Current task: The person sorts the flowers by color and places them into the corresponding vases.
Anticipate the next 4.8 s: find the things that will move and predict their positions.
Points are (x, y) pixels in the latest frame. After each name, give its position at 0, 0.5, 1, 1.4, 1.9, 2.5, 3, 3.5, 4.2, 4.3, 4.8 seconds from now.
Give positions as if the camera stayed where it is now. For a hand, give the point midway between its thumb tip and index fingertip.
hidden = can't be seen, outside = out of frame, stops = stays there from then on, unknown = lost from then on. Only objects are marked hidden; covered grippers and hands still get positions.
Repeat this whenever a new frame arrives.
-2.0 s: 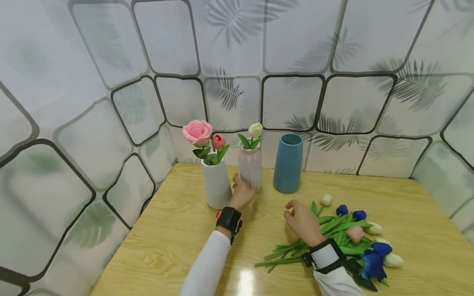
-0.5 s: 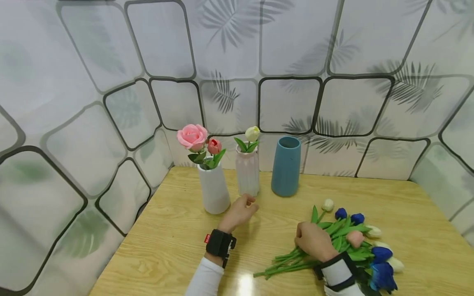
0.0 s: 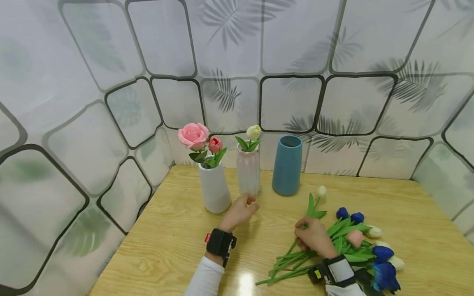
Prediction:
white tulip: (306, 222) (304, 219) (299, 216) (302, 210) (309, 202) (337, 181) (332, 179) (304, 167) (255, 140) stops
right hand: (294, 228) (298, 216) (290, 214) (293, 207) (297, 201) (304, 181) (293, 167) (274, 155) (252, 143) (253, 142) (255, 155)

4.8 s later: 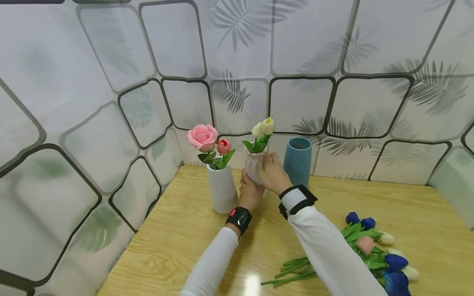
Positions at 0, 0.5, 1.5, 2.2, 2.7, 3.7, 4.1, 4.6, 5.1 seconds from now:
blue tulip: (345, 229) (345, 229) (345, 229) (345, 229) (339, 234) (329, 231) (320, 211) (328, 212) (328, 205)
blue tulip: (356, 230) (356, 230) (356, 230) (356, 230) (355, 234) (379, 238) stops
left hand: (254, 176) (253, 176) (260, 195) (264, 196) stops
right hand: (263, 156) (266, 177) (298, 233) (306, 264) (303, 250) (301, 234) (303, 209) (310, 211) (310, 205)

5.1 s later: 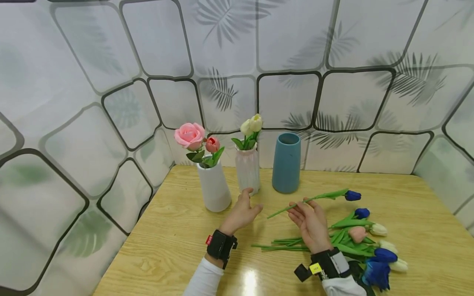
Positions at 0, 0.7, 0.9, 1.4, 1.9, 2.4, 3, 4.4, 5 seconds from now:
blue tulip: (317, 198) (345, 196) (353, 195) (351, 167) (321, 146) (303, 136) stops
left hand: (257, 195) (264, 199) (270, 196) (281, 172) (279, 173) (279, 176) (276, 183) (274, 206) (274, 206)
right hand: (301, 199) (307, 192) (313, 184) (316, 147) (300, 140) (293, 141) (295, 144) (295, 230) (302, 238)

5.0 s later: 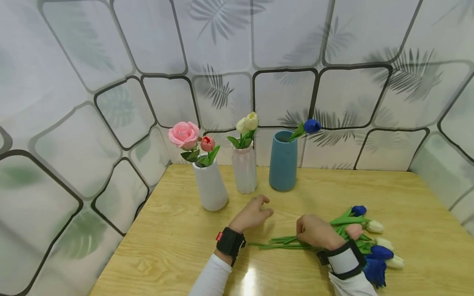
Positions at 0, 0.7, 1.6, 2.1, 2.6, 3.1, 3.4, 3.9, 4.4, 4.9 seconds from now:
blue tulip: (337, 221) (330, 209) (336, 211) (335, 203) (342, 199) (351, 203) (356, 192) (324, 151) (307, 137) (295, 126)
left hand: (271, 205) (268, 201) (268, 202) (267, 203) (267, 203) (270, 192) (273, 174) (277, 162) stops
right hand: (299, 237) (297, 206) (316, 205) (311, 197) (306, 194) (303, 187) (307, 164) (295, 142) unknown

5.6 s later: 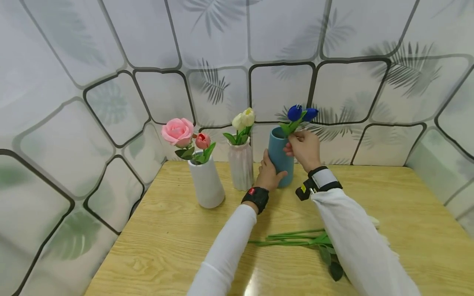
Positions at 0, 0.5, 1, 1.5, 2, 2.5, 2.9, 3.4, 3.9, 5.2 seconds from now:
white tulip: hidden hidden hidden hidden hidden (340, 241) (339, 237) (341, 234) (344, 234) (321, 206)
left hand: (275, 159) (275, 159) (272, 162) (271, 176) (269, 187) (271, 197) (271, 198) (268, 199) stops
right hand: (289, 134) (292, 156) (288, 182) (292, 215) (292, 233) (294, 234) (294, 222) (305, 210) stops

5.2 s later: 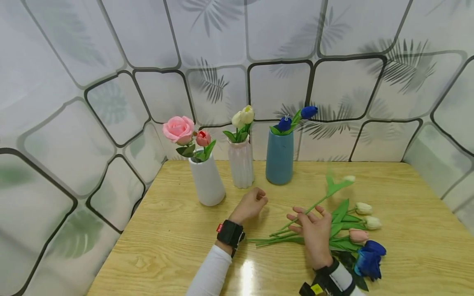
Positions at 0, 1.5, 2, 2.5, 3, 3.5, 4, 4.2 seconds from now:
white tulip: (320, 202) (333, 152) (289, 128) (255, 130) (227, 131) stops
left hand: (266, 195) (239, 159) (239, 160) (239, 160) (240, 160) (239, 161) (238, 173) (240, 176)
right hand: (307, 208) (287, 145) (252, 133) unknown

